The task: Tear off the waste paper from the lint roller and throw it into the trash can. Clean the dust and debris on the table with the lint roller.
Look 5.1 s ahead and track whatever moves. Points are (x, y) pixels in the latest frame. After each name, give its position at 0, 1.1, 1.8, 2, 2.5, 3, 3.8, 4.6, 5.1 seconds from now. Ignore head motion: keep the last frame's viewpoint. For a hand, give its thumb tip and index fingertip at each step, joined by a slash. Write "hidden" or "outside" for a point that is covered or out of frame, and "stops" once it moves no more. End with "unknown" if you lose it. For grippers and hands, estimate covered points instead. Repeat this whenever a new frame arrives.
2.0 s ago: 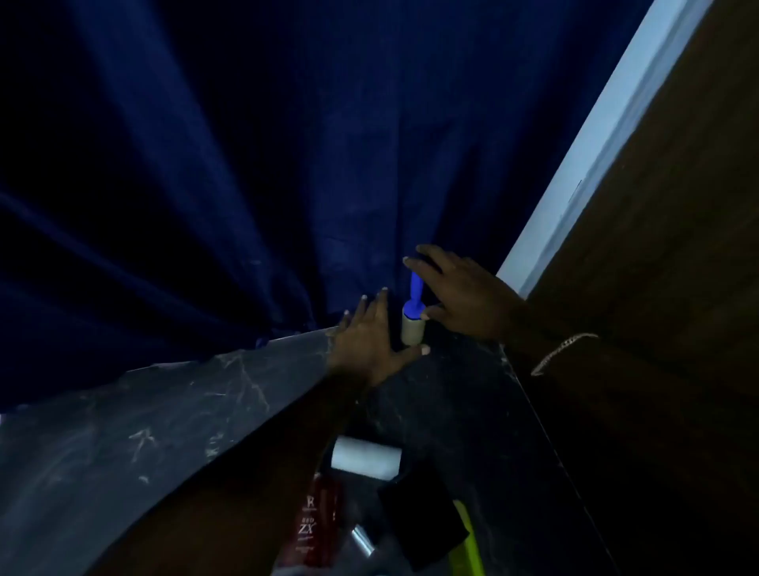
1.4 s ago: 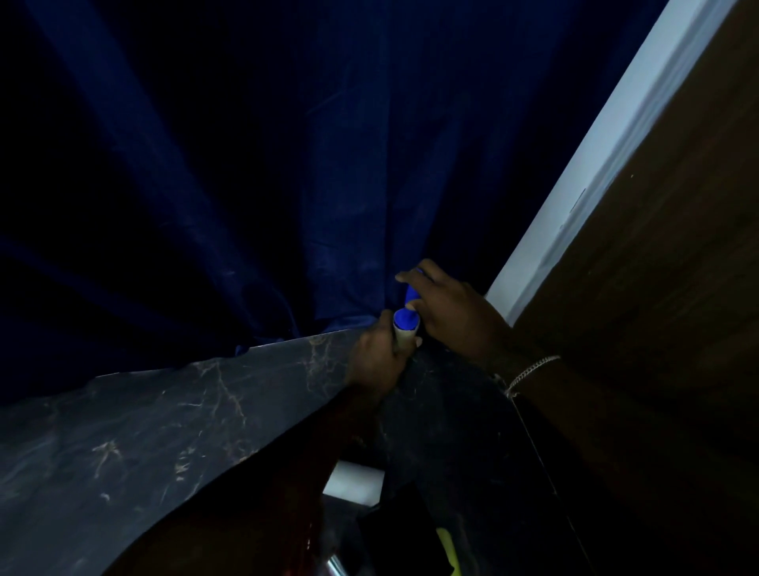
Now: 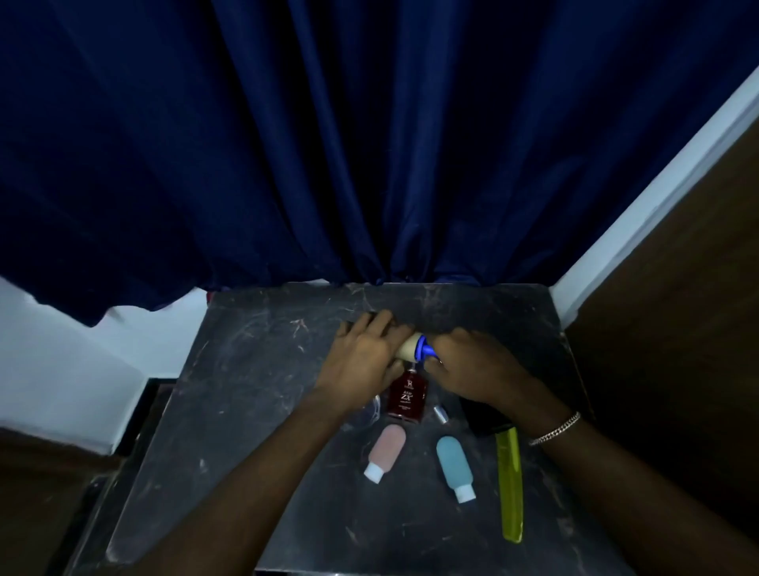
blue lint roller handle: (427, 350) (173, 496) outside outside outside outside (154, 563) (419, 438) (506, 392)
beige lint paper roll: (407, 348) (36, 530) outside outside outside outside hidden hidden hidden
left hand: (401, 363)/(410, 328) (31, 566)/(32, 509) outside outside outside outside outside/(60, 546) (360, 483)/(344, 408) (450, 404)/(437, 353)
right hand: (427, 356)/(436, 354) (209, 503)/(227, 508) outside outside outside outside outside (411, 469)/(408, 472) (495, 419)/(492, 418)

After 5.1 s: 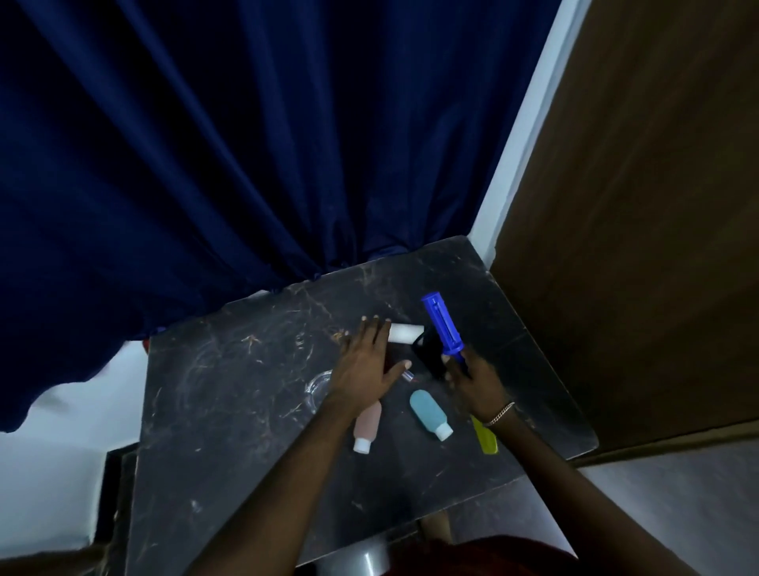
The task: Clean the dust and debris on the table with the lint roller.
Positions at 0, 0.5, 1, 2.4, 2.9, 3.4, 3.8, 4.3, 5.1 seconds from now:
blue lint roller handle: (447, 333) (477, 322) (479, 319) (377, 394) (356, 421) (404, 350) (442, 272) (456, 276) (441, 279)
white lint paper roll: (404, 334) (410, 333) (408, 323) (336, 393) (321, 407) (377, 322) (427, 255) (447, 262) (427, 268)
left hand: (406, 359)/(384, 321) (402, 343)/(405, 318) (401, 330)/(402, 315) (318, 416)/(332, 376) (297, 431)/(314, 387) (333, 381)/(311, 317) (366, 311)/(333, 269) (381, 306)/(348, 268) (380, 302)/(348, 268)
right hand: (446, 358)/(443, 358) (480, 348)/(473, 344) (481, 344)/(474, 341) (365, 412)/(386, 409) (335, 435)/(362, 435) (406, 354)/(411, 366) (446, 271)/(449, 284) (455, 283)/(465, 283) (441, 284)/(448, 285)

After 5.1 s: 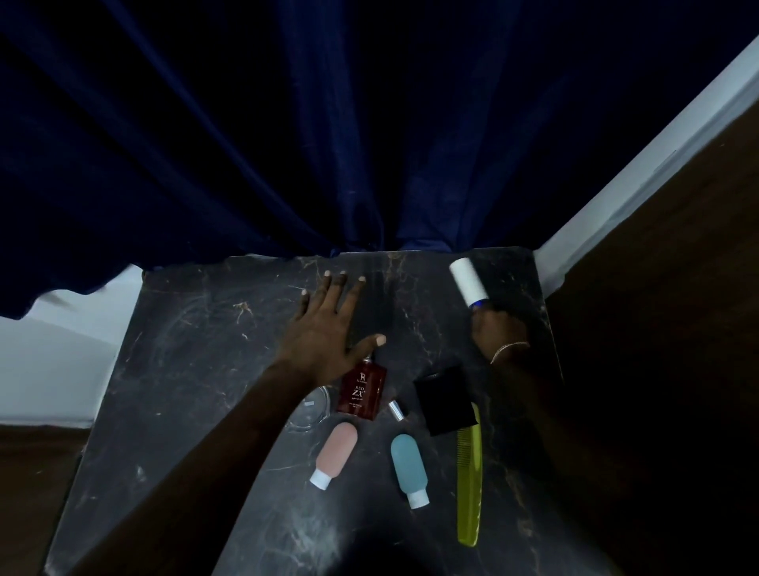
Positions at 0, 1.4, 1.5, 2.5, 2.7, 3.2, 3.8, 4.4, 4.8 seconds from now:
blue lint roller handle: (479, 305) (461, 309) (481, 299) (434, 326) (434, 325) (494, 289) (449, 308) (467, 279) (477, 227)
white lint paper roll: (468, 281) (442, 288) (468, 274) (412, 309) (411, 309) (484, 267) (434, 287) (448, 275) (466, 259)
left hand: (382, 334)/(357, 273) (378, 346)/(356, 286) (375, 346)/(352, 285) (362, 352)/(338, 292) (361, 355)/(338, 295) (352, 354)/(329, 297) (374, 346)/(356, 292) (445, 289)/(439, 262) (470, 266)/(461, 260)
right hand: (478, 312)/(486, 313) (461, 312)/(469, 309) (480, 306)/(490, 308) (433, 327)/(442, 319) (433, 328)/(443, 319) (493, 297)/(504, 303) (447, 310)/(456, 312) (464, 284)/(471, 280) (473, 229)/(486, 231)

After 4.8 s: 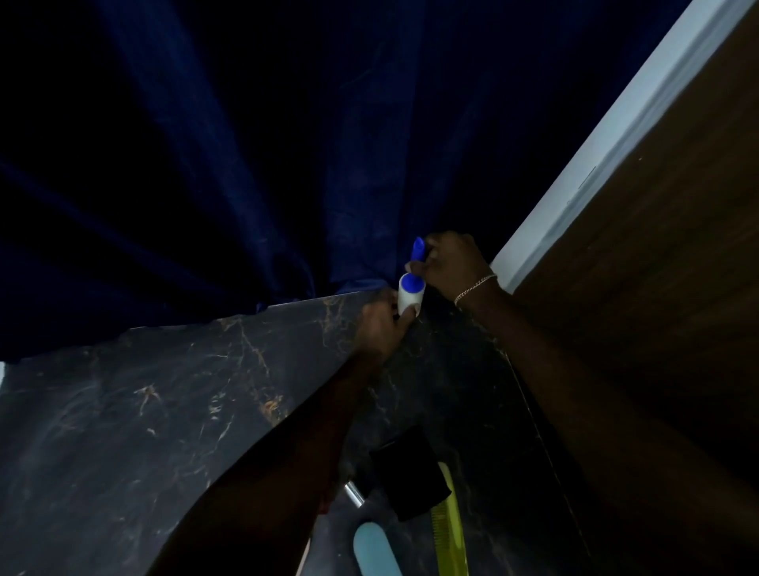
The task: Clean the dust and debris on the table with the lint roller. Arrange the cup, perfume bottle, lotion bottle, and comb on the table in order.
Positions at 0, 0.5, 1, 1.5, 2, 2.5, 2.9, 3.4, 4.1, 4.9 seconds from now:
black cup: (410, 473) (410, 473) (410, 473) (410, 473) (410, 473) (410, 473) (410, 473) (399, 451) (302, 475) (25, 452)
left hand: (415, 306)/(404, 299) (413, 312)/(401, 303) (407, 311)/(394, 304) (377, 329)/(349, 278) (285, 451)/(247, 373) (280, 575)/(244, 511) (295, 534)/(258, 478) (323, 504)/(289, 453) (334, 529)/(290, 459) (67, 490)/(23, 430)
right hand: (411, 267)/(425, 267) (408, 276)/(420, 274) (411, 285)/(423, 277) (421, 282)/(458, 211) (368, 388)/(407, 302) (298, 563)/(320, 470) (329, 518)/(337, 462) (354, 505)/(388, 439) (290, 504)/(300, 404) outside/(80, 391)

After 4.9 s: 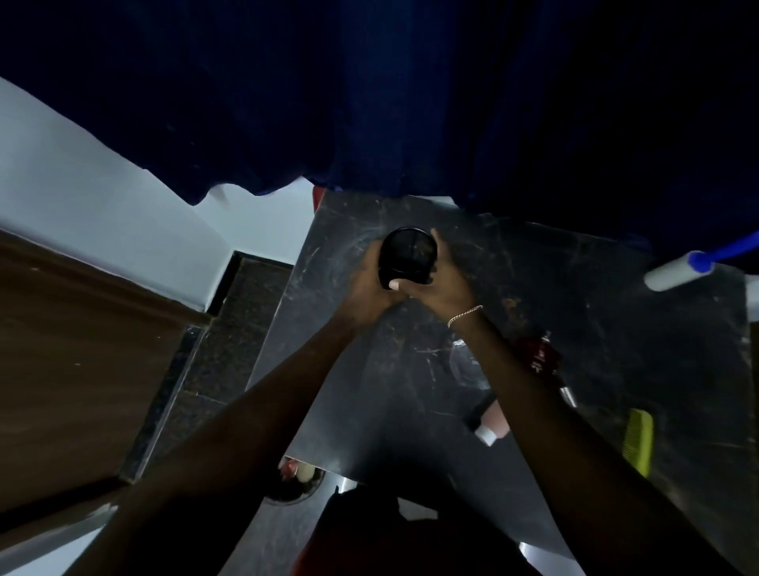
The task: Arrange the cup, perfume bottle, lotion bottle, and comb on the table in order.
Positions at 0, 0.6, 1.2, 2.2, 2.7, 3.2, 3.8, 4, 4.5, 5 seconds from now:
black cup: (408, 258) (345, 207) (345, 212) stops
clear glass ashtray: (467, 362) (467, 362) (467, 362) (467, 362) (467, 362) (435, 351) (348, 291) (333, 280) (323, 273) (324, 273)
left hand: (414, 294)/(393, 242) (352, 229)/(332, 186) (348, 231)/(329, 192) (432, 355)/(416, 315) (461, 370)/(454, 356) (418, 360)/(408, 349) (327, 298)/(323, 300) (314, 285)/(310, 282) (302, 278)/(302, 275) (299, 276)/(291, 278)
right hand: (389, 286)/(431, 232) (334, 233)/(361, 195) (334, 237)/(369, 198) (469, 350)/(487, 323) (508, 367)/(508, 365) (459, 351)/(460, 345) (367, 286)/(367, 279) (351, 274)/(352, 268) (341, 269)/(342, 266) (334, 271)/(345, 262)

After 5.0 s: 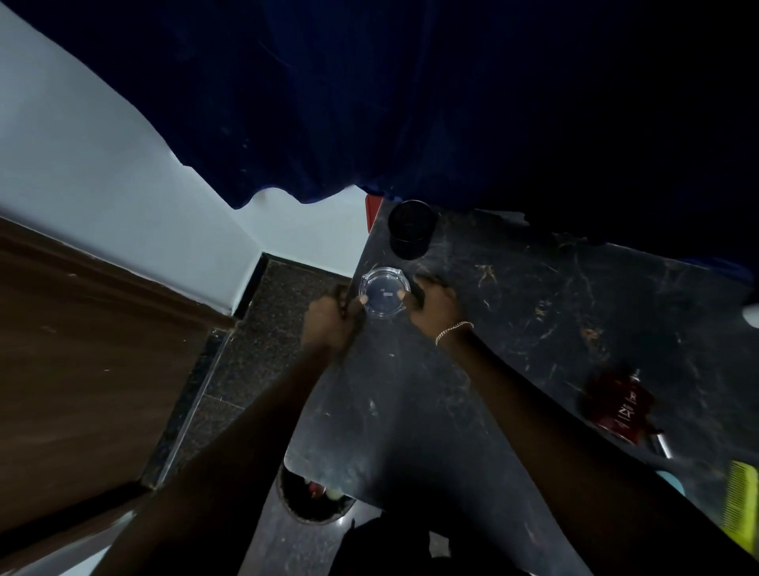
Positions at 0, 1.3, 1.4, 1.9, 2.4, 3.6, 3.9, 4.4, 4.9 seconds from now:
red perfume bottle: (624, 409) (624, 409) (624, 409) (629, 395) (663, 428) (708, 515) (688, 489) (584, 394) (496, 273)
silver perfume cap: (662, 445) (662, 445) (662, 445) (676, 445) (725, 428) (758, 486) (729, 452) (609, 355) (512, 255)
left hand: (363, 297)/(351, 297) (652, 436)/(612, 383) (663, 441)/(611, 381) (660, 430)/(605, 374) (686, 473)/(660, 413) outside/(714, 482) (722, 555)/(690, 453) (599, 419)/(588, 365) (478, 301)/(477, 265)
right hand: (402, 293)/(411, 282) (687, 450)/(704, 425) (692, 452)/(698, 428) (683, 451)/(678, 449) (715, 450)/(725, 420) outside/(742, 490) (752, 493)/(736, 423) (584, 409)/(590, 386) (493, 285)/(500, 265)

